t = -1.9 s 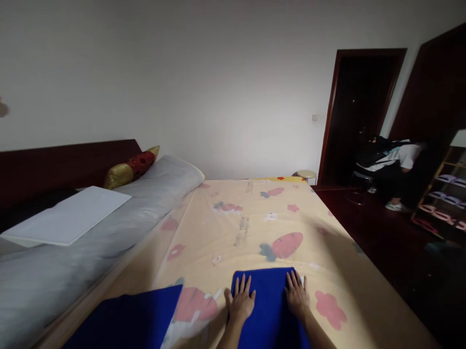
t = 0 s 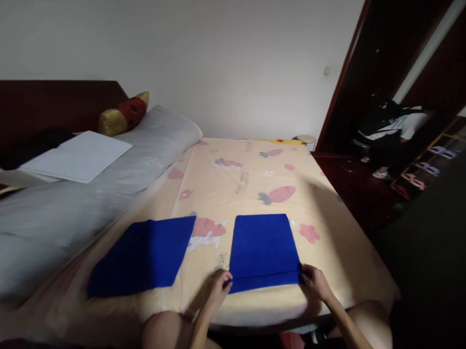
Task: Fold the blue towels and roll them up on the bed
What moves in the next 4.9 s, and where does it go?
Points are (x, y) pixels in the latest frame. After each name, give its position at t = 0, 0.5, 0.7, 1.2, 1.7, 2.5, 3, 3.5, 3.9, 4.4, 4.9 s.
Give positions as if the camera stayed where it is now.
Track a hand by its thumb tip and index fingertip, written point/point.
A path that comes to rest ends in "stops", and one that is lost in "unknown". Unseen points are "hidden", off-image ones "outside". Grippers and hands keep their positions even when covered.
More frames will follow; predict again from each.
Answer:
left hand: (229, 285)/(232, 283) (257, 281)/(263, 268) (249, 284)/(249, 268) (264, 291)/(267, 271) (241, 292)/(251, 277) (225, 289)/(231, 283) (250, 287)/(252, 269) (243, 295)/(251, 280) (240, 287)/(248, 280) (251, 289)/(257, 271) (260, 288)/(265, 270)
right hand: (301, 274)/(302, 276) (276, 287)/(270, 269) (275, 287)/(275, 266) (270, 291)/(269, 270) (299, 284)/(293, 268) (303, 281)/(298, 274) (280, 287)/(277, 269) (294, 294)/(286, 277) (292, 276)/(287, 277) (275, 291)/(273, 272) (274, 286)/(272, 268)

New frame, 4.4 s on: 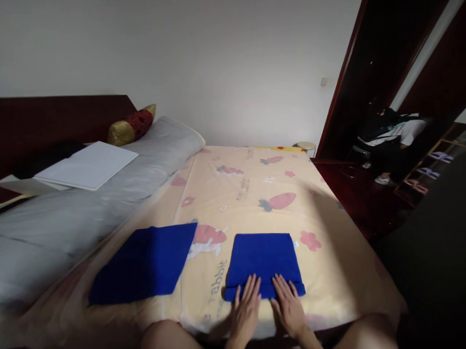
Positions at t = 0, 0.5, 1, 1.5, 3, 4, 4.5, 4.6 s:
left hand: (253, 298)/(259, 279) (262, 296)/(267, 277) (234, 302)/(242, 287) (237, 290)/(244, 283) (259, 282)/(261, 268) (245, 269)/(245, 255) (232, 297)/(240, 276) (231, 286)/(240, 272)
right hand: (277, 300)/(274, 280) (276, 295)/(274, 276) (299, 298)/(294, 284) (300, 281)/(297, 277) (282, 278)/(280, 264) (285, 263)/(286, 251) (295, 290)/(290, 275) (294, 280)/(289, 275)

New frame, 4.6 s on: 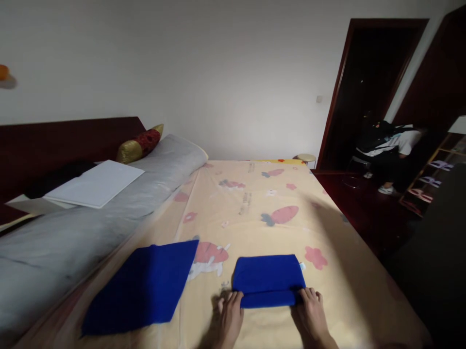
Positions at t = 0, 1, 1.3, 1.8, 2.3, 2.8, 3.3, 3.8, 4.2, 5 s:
left hand: (235, 310)/(244, 294) (260, 298)/(263, 282) (253, 294)/(252, 278) (251, 282)/(247, 269) (260, 282)/(258, 267) (264, 287)/(272, 274) (250, 281)/(249, 266) (242, 315)/(250, 289) (245, 294)/(250, 280) (246, 303)/(252, 282)
right hand: (302, 303)/(297, 297) (274, 292)/(272, 279) (285, 288)/(285, 276) (286, 277)/(290, 265) (279, 278)/(281, 266) (274, 281)/(271, 274) (291, 279)/(293, 267) (292, 302)/(288, 289) (288, 286)/(281, 277) (289, 299)/(283, 279)

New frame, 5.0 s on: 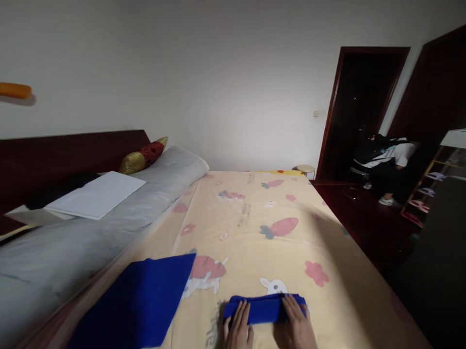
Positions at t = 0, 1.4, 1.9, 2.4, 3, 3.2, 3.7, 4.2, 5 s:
blue towel: (265, 308) (267, 301) outside (297, 330) (358, 252) (359, 240) (375, 293) (366, 281) (376, 296)
blue towel: (135, 302) (135, 302) (135, 302) (135, 302) (135, 302) (135, 302) (135, 302) (131, 308) (304, 336)
left hand: (243, 325)/(250, 301) (235, 313)/(242, 290) unknown
right hand: (289, 320)/(282, 297) (297, 303)/(290, 287) (264, 341)/(272, 316) (293, 329)/(301, 308) (362, 231)/(365, 223) (380, 250)/(373, 241) outside/(396, 324) (387, 318)/(378, 300) (284, 330)/(278, 302)

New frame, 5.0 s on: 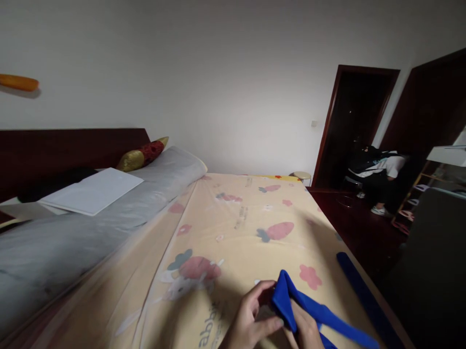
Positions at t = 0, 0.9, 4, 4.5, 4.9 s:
blue towel: (302, 308) (285, 329) (258, 298) stops
left hand: (282, 316)/(279, 288) (249, 316)/(251, 288) (171, 316)/(177, 319) (238, 311)/(238, 293) (225, 307)/(224, 288)
right hand: (280, 323)/(275, 296) (316, 333)/(315, 321) (345, 305)/(339, 302) (285, 307)/(285, 290) (299, 307)/(301, 291)

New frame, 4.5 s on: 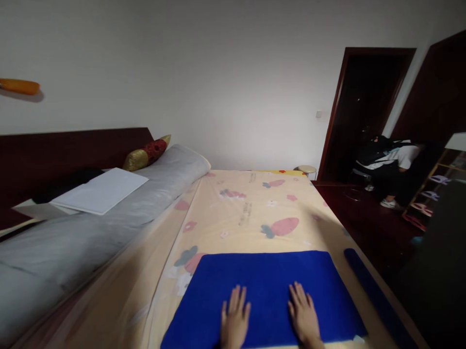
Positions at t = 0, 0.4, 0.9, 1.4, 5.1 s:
blue towel: (265, 297) (263, 298) (265, 293) (266, 288) (265, 273)
left hand: (243, 307)/(242, 289) (230, 304)/(229, 285) (218, 300)/(214, 286) (258, 293)/(260, 276) (263, 254)/(265, 252)
right hand: (290, 304)/(291, 287) (305, 304)/(307, 288) (318, 297)/(322, 281) (274, 293)/(273, 278) unknown

